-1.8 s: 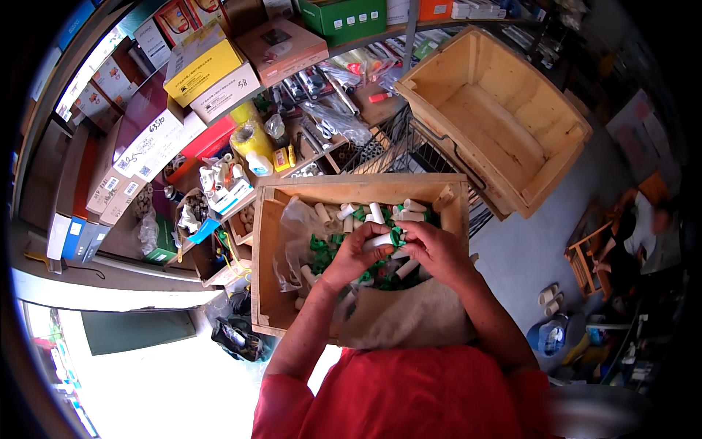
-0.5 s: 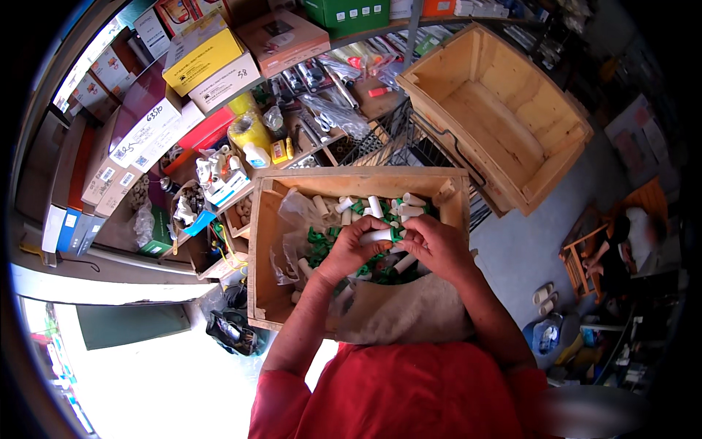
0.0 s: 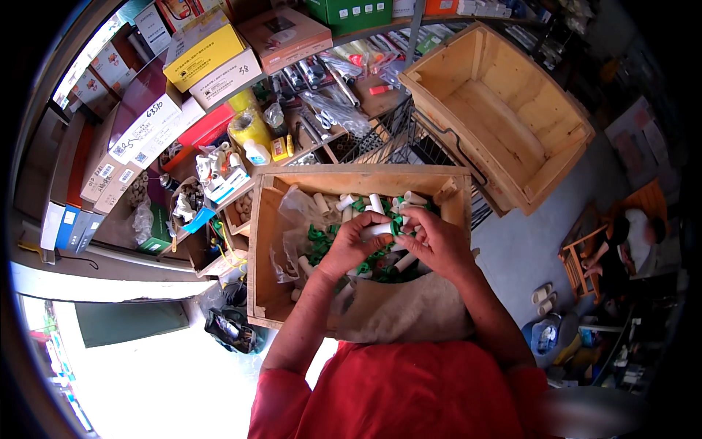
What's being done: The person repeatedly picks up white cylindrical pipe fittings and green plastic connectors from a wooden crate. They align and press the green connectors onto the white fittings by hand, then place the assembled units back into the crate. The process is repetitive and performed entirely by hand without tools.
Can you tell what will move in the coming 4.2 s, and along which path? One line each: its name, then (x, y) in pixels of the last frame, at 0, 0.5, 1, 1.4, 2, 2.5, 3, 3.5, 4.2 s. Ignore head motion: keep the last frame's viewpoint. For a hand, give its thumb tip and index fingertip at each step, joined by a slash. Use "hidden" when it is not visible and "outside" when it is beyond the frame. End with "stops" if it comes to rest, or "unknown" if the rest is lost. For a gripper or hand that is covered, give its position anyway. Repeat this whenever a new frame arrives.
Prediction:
green plastic connector: (397, 226) (398, 231) (403, 236) (398, 225) (401, 232) (404, 234) (399, 227) (401, 232) (386, 217)
left hand: (391, 241)/(389, 225) (389, 243)/(389, 228) (392, 245)/(393, 229) (391, 239)/(388, 225) (393, 244)/(391, 229) (395, 246)/(394, 229) (391, 241)/(391, 229) (395, 243)/(393, 227) (380, 230)/(376, 216)
right hand: (403, 238)/(408, 221) (404, 245)/(407, 223) (406, 235)/(416, 239) (404, 237)/(407, 218) (405, 238)/(414, 232) (407, 230)/(418, 236) (405, 239)/(407, 218) (406, 232)/(414, 226) (471, 197)/(452, 194)

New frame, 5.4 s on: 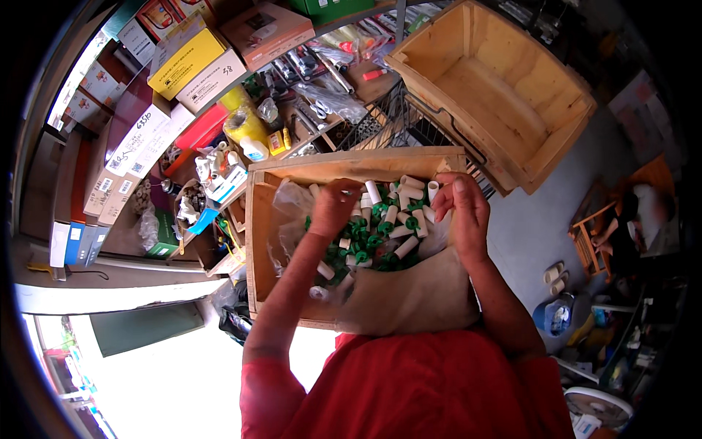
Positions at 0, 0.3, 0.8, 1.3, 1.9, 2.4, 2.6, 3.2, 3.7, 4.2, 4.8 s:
white pipe fitting: (326, 270) (326, 270) (326, 270) (326, 270) (326, 271) (326, 272) (323, 270) (385, 207) (380, 211) (377, 215) (378, 219)
green plastic connector: hidden hidden hidden (391, 209) (394, 223) (405, 204) (408, 202) (412, 197) (406, 203) (404, 209) (402, 213)
left hand: (357, 194)/(360, 187) (325, 215)/(327, 210) (332, 225)/(331, 214) (383, 217)/(385, 203) (385, 227)/(389, 217) (322, 270)/(324, 263) (321, 268)/(324, 260) (385, 218)/(380, 201) (384, 224)/(379, 204) (383, 226)/(382, 206) (385, 228)/(382, 211)
right hand: (460, 180)/(441, 180) (457, 180)/(439, 182) (453, 181)/(435, 184) (405, 215)/(401, 194) (396, 239)/(393, 213) (405, 218)/(407, 197) (408, 216)/(407, 194) (412, 211)/(412, 189) (407, 216)/(407, 195) (403, 221)/(402, 200) (403, 227)/(401, 206)

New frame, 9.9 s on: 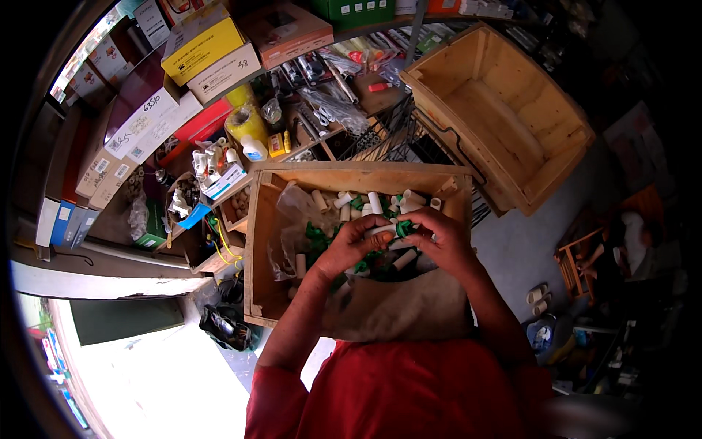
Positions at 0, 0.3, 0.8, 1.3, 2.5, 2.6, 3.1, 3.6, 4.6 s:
right hand: (410, 240)/(404, 218) (408, 242)/(403, 218) (405, 246)/(405, 223) (403, 241)/(411, 226) (404, 235)/(406, 206) (403, 236)/(405, 207) (407, 229)/(420, 235) (405, 237)/(408, 211) (410, 231)/(407, 216)

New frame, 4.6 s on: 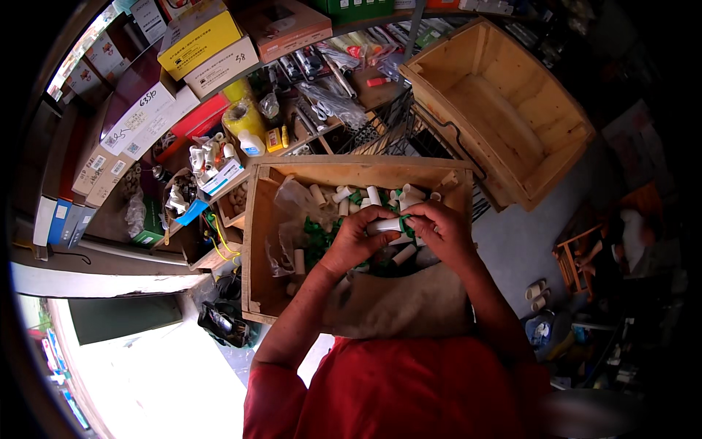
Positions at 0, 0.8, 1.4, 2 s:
left hand: (394, 237)/(393, 219) (391, 233)/(388, 219) (374, 202)/(376, 190) (337, 224)/(342, 217)
right hand: (410, 225)/(407, 211) (454, 198)/(441, 189) (452, 197)/(440, 190) (450, 198)/(437, 194)

